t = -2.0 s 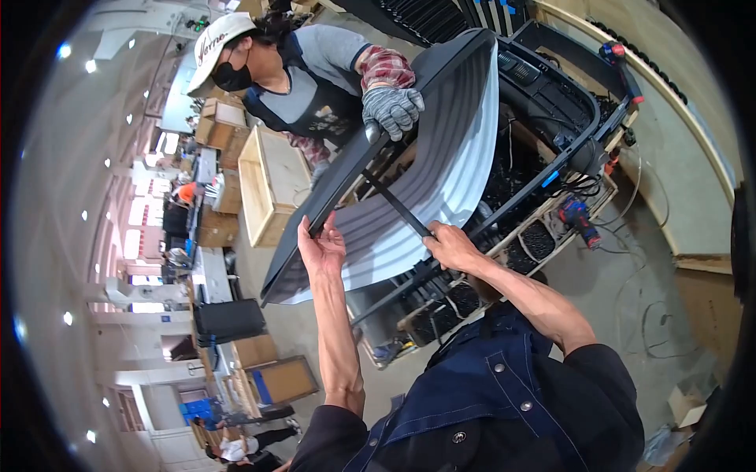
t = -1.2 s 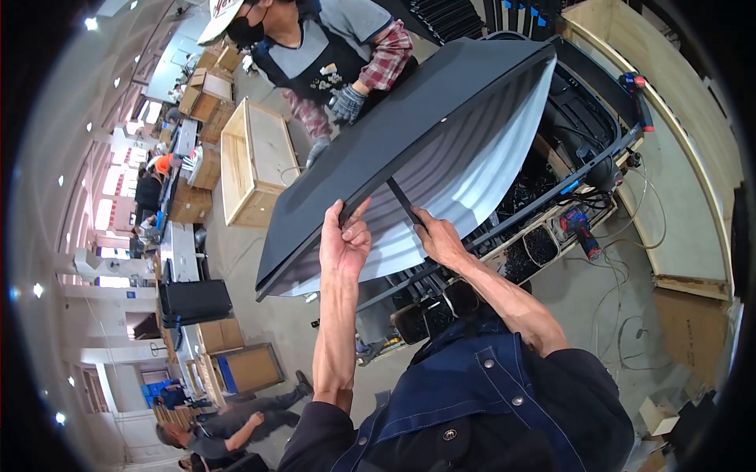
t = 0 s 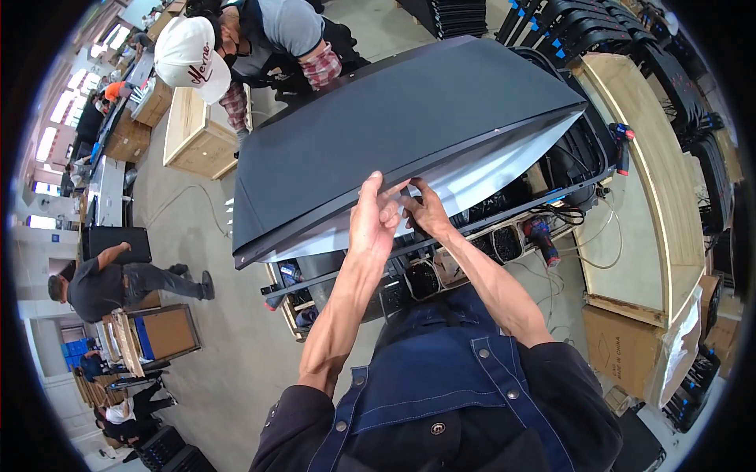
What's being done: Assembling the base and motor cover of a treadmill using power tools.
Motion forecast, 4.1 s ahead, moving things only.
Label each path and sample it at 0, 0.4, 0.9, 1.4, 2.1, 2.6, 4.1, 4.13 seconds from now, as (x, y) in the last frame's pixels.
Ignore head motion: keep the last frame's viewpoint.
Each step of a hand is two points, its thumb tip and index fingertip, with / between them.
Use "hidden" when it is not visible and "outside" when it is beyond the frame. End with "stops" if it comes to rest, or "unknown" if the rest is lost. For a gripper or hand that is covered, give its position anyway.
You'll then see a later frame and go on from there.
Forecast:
treadmill deck with black running belt: (396, 136) (393, 135) (388, 157) (392, 173) (387, 176) (382, 173) (417, 159) (415, 160)
black support bar: (410, 206) (411, 218) (413, 232) hidden hidden hidden hidden hidden
left hand: (376, 174)/(384, 176) (377, 197)/(384, 203) (328, 241)/(331, 246) (334, 260)/(336, 262) (345, 273)/(356, 272) (332, 278)/(342, 262) (349, 259)/(352, 255) (347, 263)/(350, 259)
right hand: (402, 197)/(405, 178) (453, 189)/(466, 173) (569, 130)/(565, 138) (571, 163)/(578, 184) (571, 187)/(574, 187) (570, 193)/(584, 191) (608, 211)/(610, 208) (603, 212)/(604, 209)

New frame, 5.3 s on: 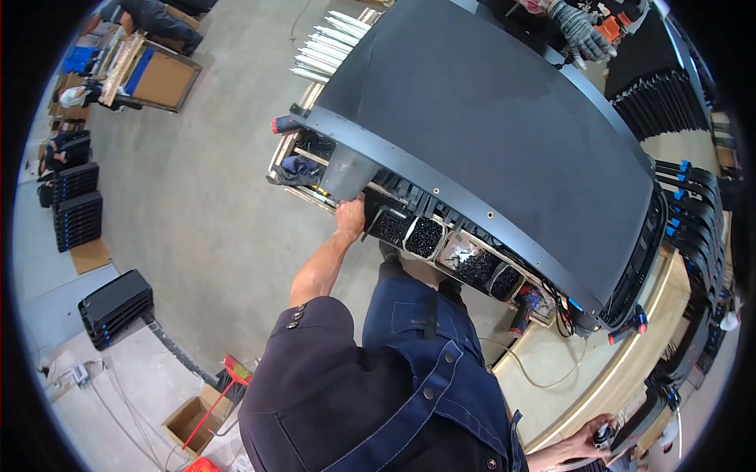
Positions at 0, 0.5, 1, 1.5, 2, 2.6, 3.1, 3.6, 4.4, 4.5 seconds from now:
black pneumatic screwdriver: (604, 437) (598, 402) (582, 314) (573, 300) (571, 254) (530, 217) (538, 227) (532, 220) stops
small flat metal wrench: hidden (372, 224) (372, 224) (372, 224) (372, 224) (372, 224) hidden hidden (410, 323) (425, 335)
single bolt: hidden hidden (497, 296) (504, 292) (494, 209) hidden hidden hidden hidden hidden
small metal nut: hidden hidden hidden hidden hidden hidden hidden hidden (438, 270) (453, 281)
left hand: (359, 205)/(360, 199) (370, 200)/(367, 197) (488, 303)/(497, 292) (506, 296)/(504, 286) (488, 205)/(505, 215) (453, 167)/(443, 163) (418, 210)/(410, 208) (383, 219)/(384, 206) (425, 273)/(431, 277) (441, 285)/(444, 285)
right hand: (611, 441)/(612, 420) (622, 409)/(635, 377) (614, 300)/(618, 274) (594, 281)/(591, 261) (539, 225)/(566, 200) (494, 218)/(497, 190) (495, 241)/(513, 220) (426, 249)/(428, 241) (457, 263)/(450, 254) (472, 277)/(463, 267)

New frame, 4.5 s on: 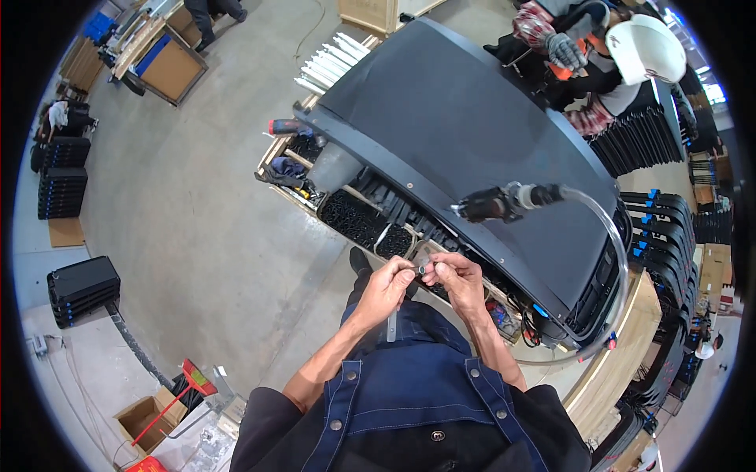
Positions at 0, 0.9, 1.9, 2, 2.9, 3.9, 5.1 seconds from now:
black pneumatic screwdriver: (496, 204) (496, 204) (502, 204) (497, 196) (487, 201) (503, 204) (564, 413)
small flat metal wrench: (393, 315) (453, 289) (429, 258) (428, 255) (430, 251) (419, 232) hidden
small metal nut: (422, 270) (461, 286) hidden hidden hidden hidden hidden
left hand: (411, 270)/(413, 275) (459, 289)/(455, 281) (460, 223)/(462, 228) (462, 221)/(461, 223) (459, 216)/(464, 212) (415, 228)/(410, 221) (430, 195)/(430, 195)
right hand: (440, 266)/(432, 258) (468, 286)/(462, 281) (472, 209)/(498, 179) (473, 201)/(497, 173) (474, 218)/(492, 188) (486, 190)/(506, 176) (562, 402)/(563, 408)

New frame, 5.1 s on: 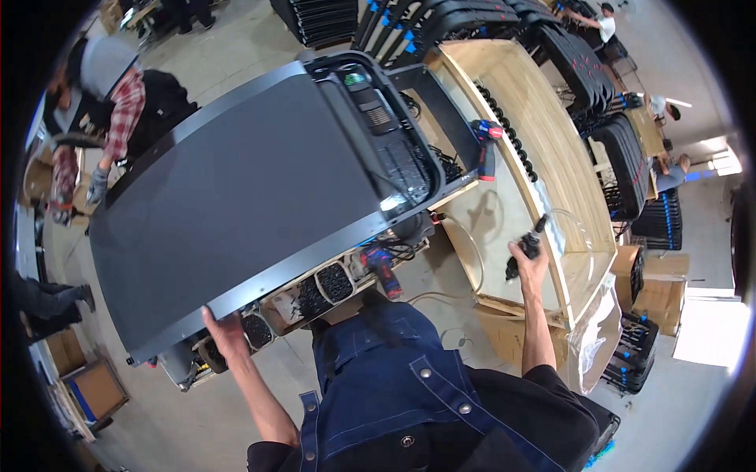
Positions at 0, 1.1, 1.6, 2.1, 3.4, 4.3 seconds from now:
black pneumatic screwdriver: (526, 248) (461, 199) (461, 199) (461, 199) hidden hidden
orange pneumatic screwdriver: (435, 217) (434, 225) (452, 223) (465, 270) (388, 357) (467, 254)
handful of black screws: hidden hidden hidden (308, 306) (318, 326) (373, 298)
left hand: (201, 312)/(209, 301) (198, 321)/(215, 315) (303, 312)/(292, 312) (310, 305)/(309, 301) (305, 320)/(316, 308) (362, 282)/(372, 276)
right hand: (510, 243)/(520, 242) (425, 237)/(429, 229) (441, 229)/(444, 222) (470, 263)/(472, 258) (408, 330)/(414, 274) (461, 244)/(460, 216)

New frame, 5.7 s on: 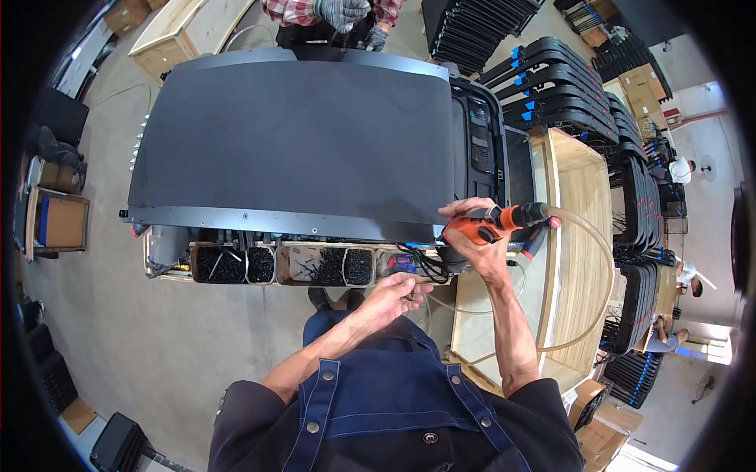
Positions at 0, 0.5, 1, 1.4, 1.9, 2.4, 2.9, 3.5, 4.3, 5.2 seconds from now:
orange pneumatic screwdriver: (484, 224) (485, 227) (506, 257) (489, 263) (435, 270) (378, 274) (363, 269) (355, 251) (322, 207) (294, 220)
handful of black screws: (410, 295) (396, 289) (392, 280) (376, 289) (336, 294) (293, 292) (283, 291) (329, 261) (300, 273) (258, 274)
left hand: (412, 279)/(423, 280) (395, 268)/(403, 275) (384, 268)/(399, 263) (370, 275)/(383, 266) (333, 279)/(343, 276) (292, 280)/(307, 273) (288, 285)/(297, 277) (329, 230)/(340, 239) (294, 258)/(311, 260) (246, 248)/(259, 255)
right hand: (447, 234)/(461, 211) (450, 232)/(461, 211) (497, 258)/(510, 227) (481, 264)/(490, 233) (424, 269)/(438, 236) (365, 270)/(385, 239) (353, 263)/(375, 235) (330, 243)/(353, 216) (293, 228)/(290, 210) (287, 214)/(301, 175)

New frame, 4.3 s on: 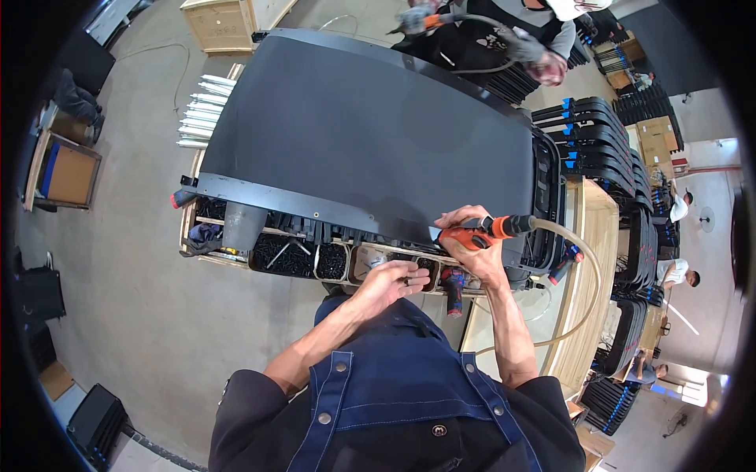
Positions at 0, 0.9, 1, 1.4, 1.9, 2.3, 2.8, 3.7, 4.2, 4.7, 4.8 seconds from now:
orange pneumatic screwdriver: (478, 232) (478, 243) (495, 243) (423, 236) (334, 203) (321, 196) (331, 185) (317, 193) (193, 163) (172, 157) (172, 161)
handful of black screws: (408, 281) (373, 278) (390, 270) (344, 254) (335, 251) (316, 259) (297, 260) (257, 245) (225, 196) hidden hidden
left hand: (405, 267)/(417, 269) (362, 251)/(377, 260) (364, 246)/(379, 255) (331, 227)/(349, 232) (329, 236)/(341, 236) (310, 250)/(323, 245) (281, 246)/(299, 244) (250, 242)/(257, 237) (218, 190)/(230, 187) (260, 209)/(272, 225) (269, 208)/(277, 224)
right hand: (443, 244)/(447, 229) (478, 239)/(487, 208) (479, 236)/(489, 206) (410, 232)/(432, 204) (302, 213)/(300, 189) (295, 214)/(288, 190) (304, 202)/(309, 160) (305, 188)/(317, 160) (181, 174)/(186, 142) (167, 191)/(157, 168) (166, 192)/(158, 171)

